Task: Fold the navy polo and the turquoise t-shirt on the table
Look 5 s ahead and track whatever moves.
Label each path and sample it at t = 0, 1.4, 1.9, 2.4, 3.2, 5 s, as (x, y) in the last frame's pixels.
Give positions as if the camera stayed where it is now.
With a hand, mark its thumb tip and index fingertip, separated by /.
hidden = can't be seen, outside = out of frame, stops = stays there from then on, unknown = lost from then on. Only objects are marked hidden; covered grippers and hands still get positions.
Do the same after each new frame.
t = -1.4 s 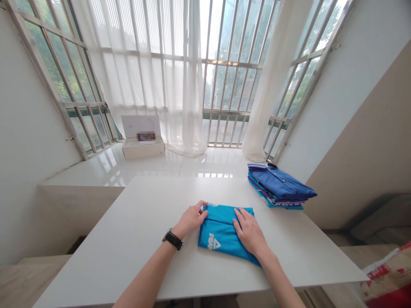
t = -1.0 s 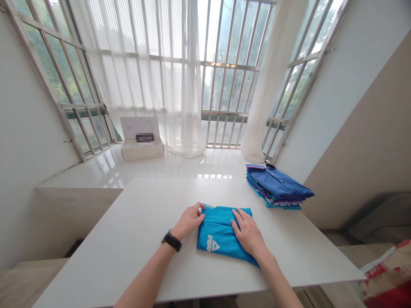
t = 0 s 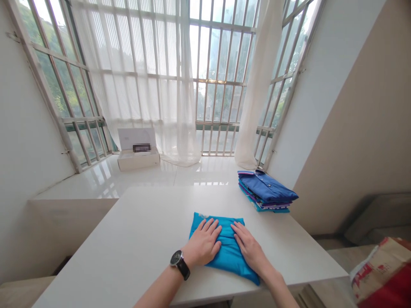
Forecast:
turquoise marathon t-shirt: (225, 246) (220, 254) (216, 253) (217, 240) (265, 181) (250, 196)
navy polo with striped collar: (268, 187) (268, 187) (268, 187) (268, 187) (268, 187) (246, 208)
teal t-shirt with green logo: (271, 210) (271, 210) (271, 210) (271, 210) (271, 210) (258, 224)
left hand: (223, 244)/(224, 227) (211, 234)/(229, 249) (192, 233)/(204, 230) unknown
right hand: (235, 234)/(230, 225) (283, 300)/(258, 268) unknown

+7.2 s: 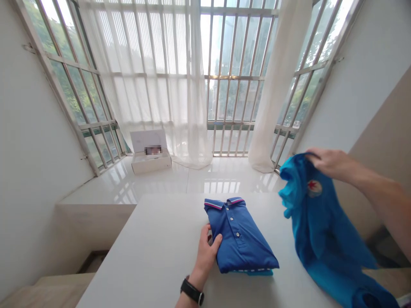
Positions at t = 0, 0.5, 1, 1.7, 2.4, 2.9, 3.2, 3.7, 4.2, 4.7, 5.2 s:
navy polo with striped collar: (241, 235) (243, 241) (248, 250) hidden (169, 245) outside stops
dark navy patterned shirt: hidden hidden hidden (262, 259) (238, 233) (226, 233) (167, 244) (119, 285) stops
bright blue t-shirt with round badge: hidden hidden hidden hidden (294, 288) (294, 288) (294, 288) (270, 248) (279, 242) (182, 232) (179, 231)
dark purple t-shirt: hidden hidden hidden hidden hidden hidden hidden (281, 274) (281, 274) (239, 238) (253, 244)
left hand: (221, 233)/(216, 226) (220, 236)/(220, 228) (226, 247)/(230, 242) (216, 265)/(143, 238) (157, 249)/(159, 233) (205, 234)/(197, 214) (129, 216)/(134, 205) (213, 266)/(212, 233) (206, 240)/(187, 213) (171, 257)/(184, 231) (204, 278)/(204, 242)

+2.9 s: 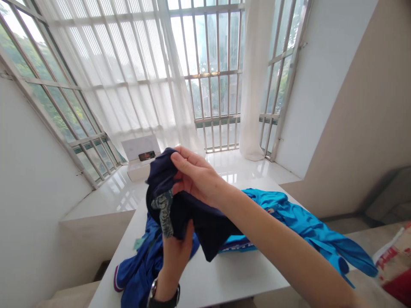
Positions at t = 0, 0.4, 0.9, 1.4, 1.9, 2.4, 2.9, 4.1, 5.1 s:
dark navy patterned shirt: (186, 210) (155, 235) (107, 275) stops
bright blue t-shirt with round badge: (224, 235) (224, 235) (220, 215) (169, 204) (172, 224) (176, 252) stops
dark purple t-shirt: hidden hidden (235, 234) (235, 234) (230, 223) (236, 224) (186, 204) (151, 266) (151, 266)
lavender t-shirt with green print: hidden hidden hidden hidden hidden (214, 222) (214, 222) (204, 226) (168, 190)
left hand: (190, 220)/(183, 205) (121, 216)/(126, 207) (201, 246)/(198, 220) (189, 224)/(169, 204) (168, 248)/(179, 224) (196, 259)/(195, 229) (171, 224)/(166, 210) (207, 234)/(188, 212) (213, 229)/(198, 206)
right hand: (169, 152)/(168, 160) (202, 196)/(200, 196) (211, 188)/(211, 193) (188, 137)/(182, 114) (220, 226)/(216, 208) (221, 217)/(228, 219) (189, 177)/(184, 157) (185, 214)/(196, 214) (201, 206)/(200, 207)

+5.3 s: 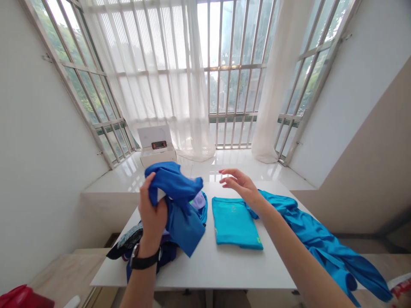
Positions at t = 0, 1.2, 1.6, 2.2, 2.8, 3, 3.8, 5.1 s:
turquoise marathon t-shirt: (310, 234) (310, 234) (310, 234) (310, 234) (310, 234) (310, 234) (273, 238) (248, 271)
navy polo with striped collar: (161, 255) (161, 255) (161, 255) (150, 256) (135, 260) stops
royal blue t-shirt with white print: (177, 201) (221, 249) (211, 241) (180, 234) (184, 232) (185, 234) (198, 232) (198, 232)
teal t-shirt with green logo: (235, 222) (169, 177) (160, 213) (154, 214) (152, 215) (156, 213) stops
left hand: (165, 195)/(159, 175) (148, 172)/(125, 151) (178, 234)/(175, 208) (173, 229)/(168, 202) (185, 214)/(184, 201) (191, 216)/(194, 202) (250, 262)/(252, 252) (244, 255)/(239, 244)
right hand: (224, 182)/(218, 179) (216, 174)/(210, 171) (214, 253)/(222, 217) (179, 238)/(190, 213) (190, 237)/(194, 215) (188, 243)/(188, 221) (259, 262)/(253, 254) (260, 255)/(248, 237)

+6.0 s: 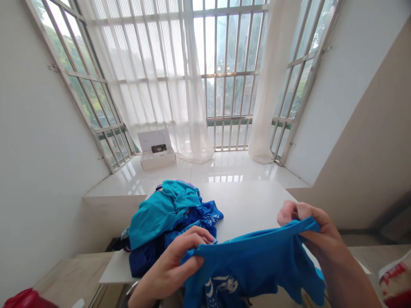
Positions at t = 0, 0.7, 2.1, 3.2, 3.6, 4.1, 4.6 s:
turquoise marathon t-shirt: (247, 267) (254, 246) (238, 238) (256, 253) (261, 249) (264, 262) (260, 219)
left hand: (203, 253)/(207, 257) (203, 217)/(209, 232) (213, 211)/(210, 197) (191, 217)/(189, 214) (187, 224)/(186, 210) (163, 243)/(164, 241) (195, 166)/(195, 162)
right hand: (297, 222)/(310, 233) (279, 188)/(293, 195) (271, 187)/(268, 191) unknown

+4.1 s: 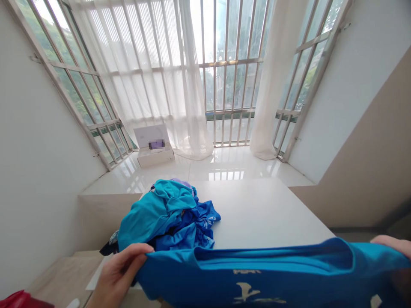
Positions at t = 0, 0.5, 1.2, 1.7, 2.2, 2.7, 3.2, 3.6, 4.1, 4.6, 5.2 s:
turquoise marathon t-shirt: (263, 278) (257, 227) (259, 240) (258, 239) (260, 239) (260, 240) (254, 238) (253, 234) stops
left hand: (146, 257)/(149, 254) (187, 166)/(188, 162) (233, 219)/(224, 204) (243, 227)/(233, 212) (245, 246)/(240, 226) (206, 207)/(208, 203) (196, 182)/(198, 183) (231, 196)/(226, 191) (235, 197)/(226, 187) (205, 283)/(204, 287) (217, 303)/(218, 305)

